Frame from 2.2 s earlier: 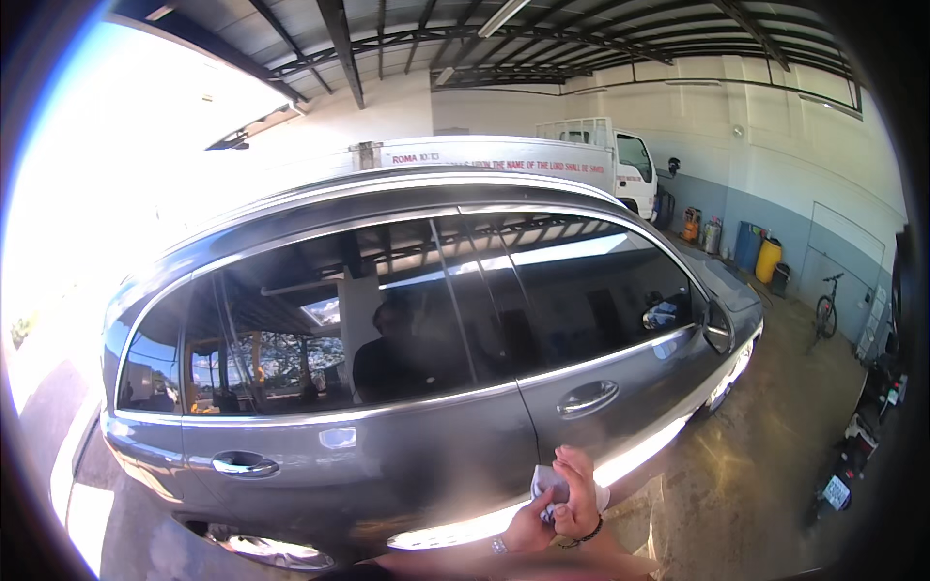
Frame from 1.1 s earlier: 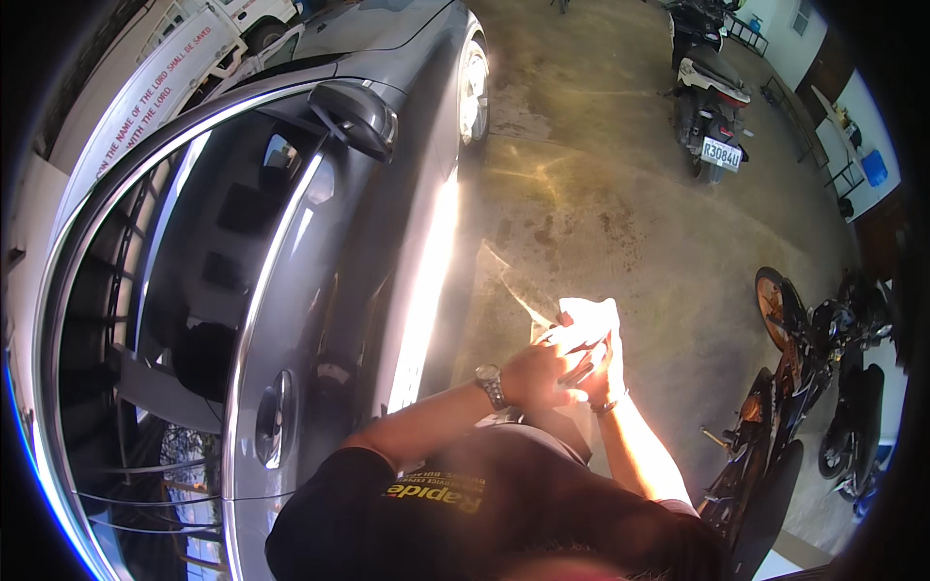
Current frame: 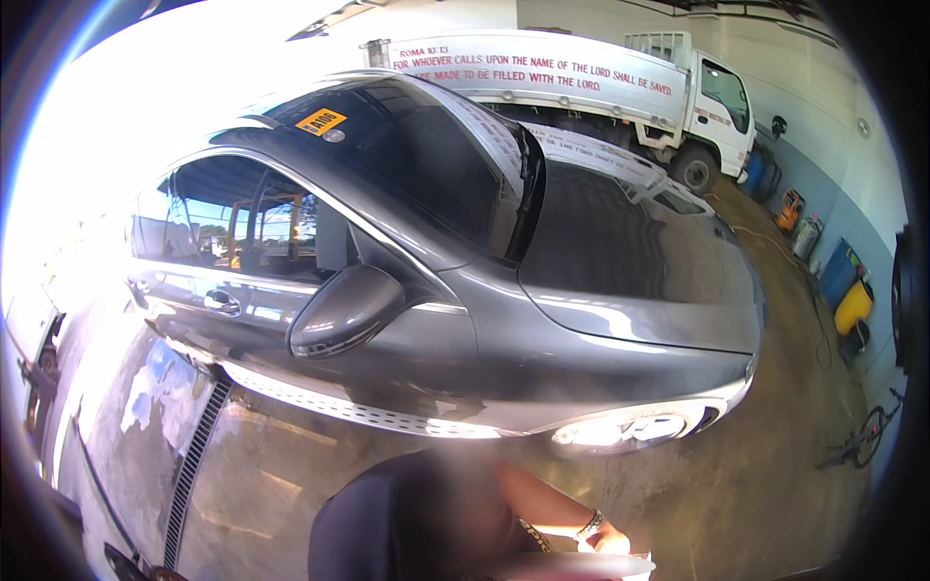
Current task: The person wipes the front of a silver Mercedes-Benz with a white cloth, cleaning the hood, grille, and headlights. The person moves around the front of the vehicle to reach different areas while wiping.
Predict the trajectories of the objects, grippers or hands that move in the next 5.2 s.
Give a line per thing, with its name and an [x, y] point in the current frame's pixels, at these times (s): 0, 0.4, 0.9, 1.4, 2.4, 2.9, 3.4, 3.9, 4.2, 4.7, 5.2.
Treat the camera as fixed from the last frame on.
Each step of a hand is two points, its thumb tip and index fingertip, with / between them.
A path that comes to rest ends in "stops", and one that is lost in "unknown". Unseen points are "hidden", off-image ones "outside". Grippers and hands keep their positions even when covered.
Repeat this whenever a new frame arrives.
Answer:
white cloth: [610, 558] [714, 467] [792, 451] [811, 407] [800, 345] [776, 274] [746, 233] [654, 173] [593, 156] [586, 178] [660, 205]
left hand: [638, 536]/[638, 543] [712, 461]/[701, 469] [784, 457]/[787, 447] [803, 423]/[807, 411] [792, 349]/[787, 347] [785, 311]/[777, 314] [761, 320]/[755, 329] [780, 319]/[779, 326] [787, 298]/[788, 303] [785, 290]/[787, 293] [774, 294]/[771, 300]
right hand: [639, 521]/[643, 514] [715, 472]/[716, 462] [795, 448]/[786, 445] [813, 409]/[808, 408] [803, 339]/[797, 340] [777, 265]/[771, 269] [744, 220]/[739, 224] [654, 167]/[650, 171] [597, 153]/[589, 153] [594, 185]/[577, 179] [669, 214]/[657, 209]

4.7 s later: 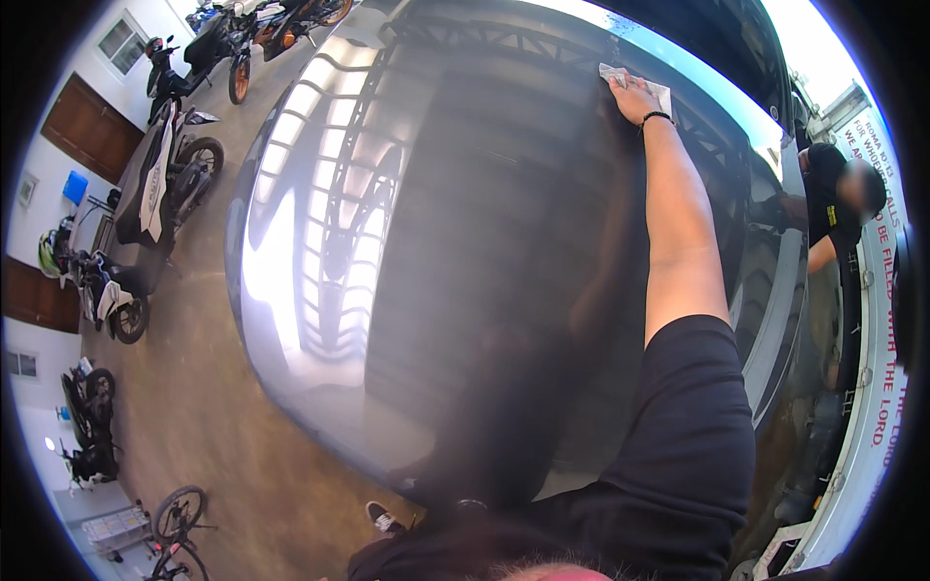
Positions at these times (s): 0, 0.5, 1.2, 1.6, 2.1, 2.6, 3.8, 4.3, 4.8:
white cloth: [635, 87] [581, 229] [393, 485] [419, 458] [393, 455] [525, 495] [506, 516] [593, 325] [624, 92]
left hand: [323, 578]/[317, 578] [322, 541]/[324, 533] outside outside outside [358, 580]/[360, 575] [326, 536]/[327, 535] [333, 519]/[335, 517] [308, 506]/[312, 510]
right hand: [609, 80]/[624, 71] [540, 230]/[555, 194] [372, 499]/[375, 482] [409, 453]/[406, 439] [386, 476]/[368, 456] [529, 507]/[533, 486] [477, 523]/[482, 506] [554, 330]/[569, 291] [599, 89]/[602, 75]

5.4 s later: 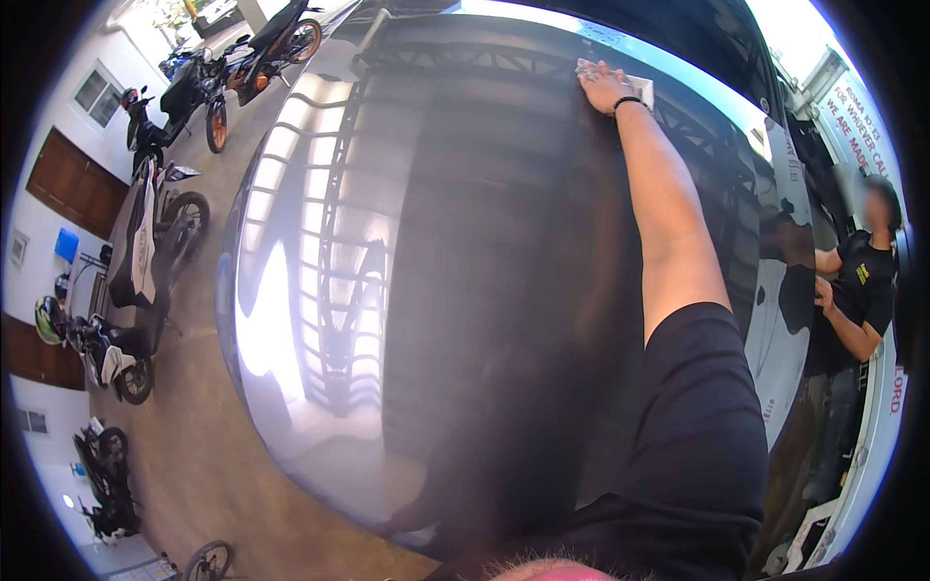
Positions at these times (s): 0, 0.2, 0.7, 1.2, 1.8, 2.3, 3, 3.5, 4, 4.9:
white cloth: [616, 83] [602, 127] [504, 473] [481, 573] [781, 414] [619, 512] [716, 454] [726, 539] [522, 552] [737, 471]
left hand: [354, 565]/[355, 566] [354, 548]/[362, 550] [358, 568]/[360, 563] outside/[384, 580] [369, 571]/[370, 564] [401, 571]/[401, 566] [382, 574]/[381, 568] outside outside [406, 565]/[406, 559]
right hand: [581, 78]/[588, 64] [565, 125]/[572, 100] [464, 481]/[469, 453] [487, 570]/[488, 559] [767, 429]/[776, 406] [574, 530]/[602, 506] [711, 459]/[726, 440] [742, 547]/[736, 534] [496, 561]/[508, 555] [724, 467]/[739, 455]

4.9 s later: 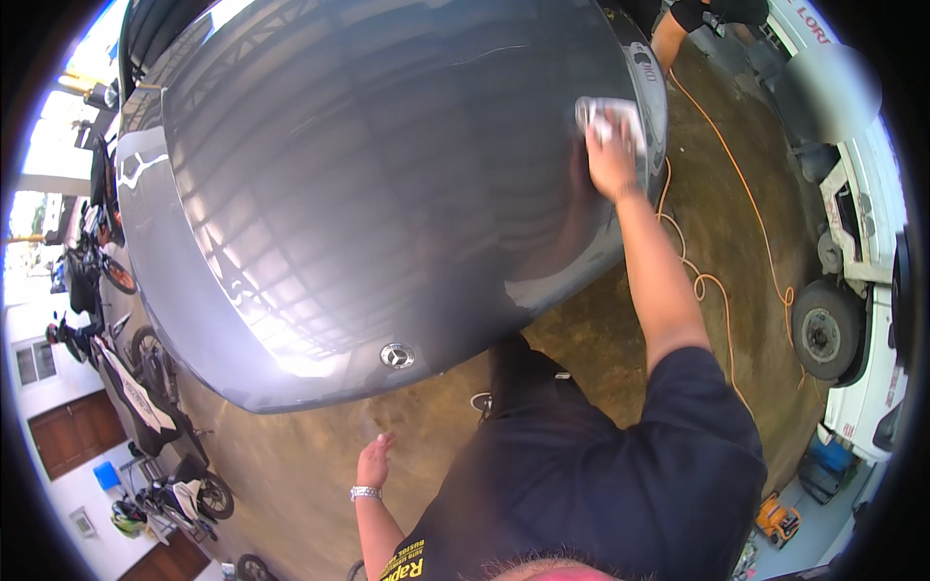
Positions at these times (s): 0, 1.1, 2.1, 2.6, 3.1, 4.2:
white cloth: [610, 125] [485, 347] [296, 404] [384, 371] [377, 414] [310, 425]
left hand: [381, 434]/[392, 433] [485, 436]/[483, 417] [293, 396]/[289, 400] [407, 366]/[378, 367] [379, 424]/[375, 409] [308, 419]/[298, 421]
right hand: [583, 129]/[598, 111] [497, 376]/[476, 364] [503, 414]/[494, 413] [526, 413]/[522, 407] [526, 403]/[529, 399] [525, 400]/[526, 397]

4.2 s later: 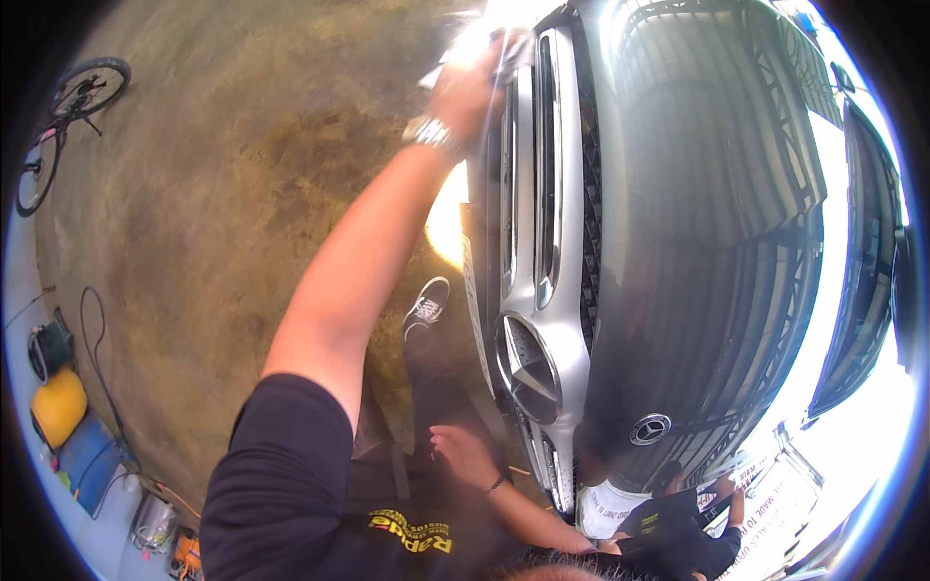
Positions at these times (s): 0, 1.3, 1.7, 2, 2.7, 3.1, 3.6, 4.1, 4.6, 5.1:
white cloth: [477, 58] hidden [554, 312] [552, 337] [544, 495] [537, 431] [545, 488] [529, 424] [529, 516] [411, 425]
left hand: [495, 63]/[501, 40] [576, 66]/[581, 29] [570, 366]/[588, 336] [566, 393]/[584, 377] [538, 506]/[560, 507] [525, 449]/[562, 461] [534, 509]/[556, 508] [524, 445]/[543, 444] [527, 513]/[530, 510] [404, 437]/[414, 409]
right hand: [436, 437]/[432, 429] [432, 426]/[428, 418] [410, 459]/[406, 451] [380, 469]/[378, 459] [419, 501]/[419, 494] [412, 506]/[411, 499] [414, 516]/[411, 509] [411, 509]/[410, 503] [437, 482]/[444, 470] [422, 434]/[422, 407]

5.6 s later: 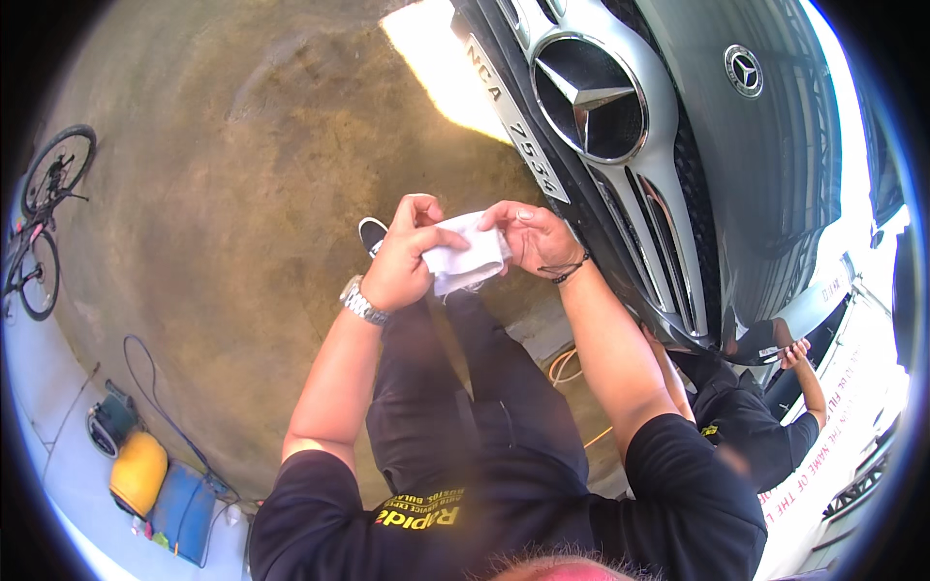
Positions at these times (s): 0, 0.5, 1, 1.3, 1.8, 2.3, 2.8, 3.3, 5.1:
white cloth: [465, 251] [437, 267] [341, 322] [367, 221] [367, 164] [359, 191] [343, 354] hidden [311, 101]
left hand: [448, 258]/[459, 244] [452, 293]/[462, 271] [302, 344]/[338, 369] [415, 228]/[407, 235] [372, 176]/[365, 177] [382, 192]/[371, 223] [358, 378]/[333, 412] [341, 270]/[331, 268] [305, 94]/[326, 83]
right hand: [502, 233]/[478, 220] [458, 245]/[422, 242] [306, 299]/[314, 270] [389, 211]/[392, 203] [378, 192]/[383, 192] [381, 215]/[414, 153] [306, 319]/[325, 306] [343, 256]/[350, 254] [319, 102]/[336, 94]

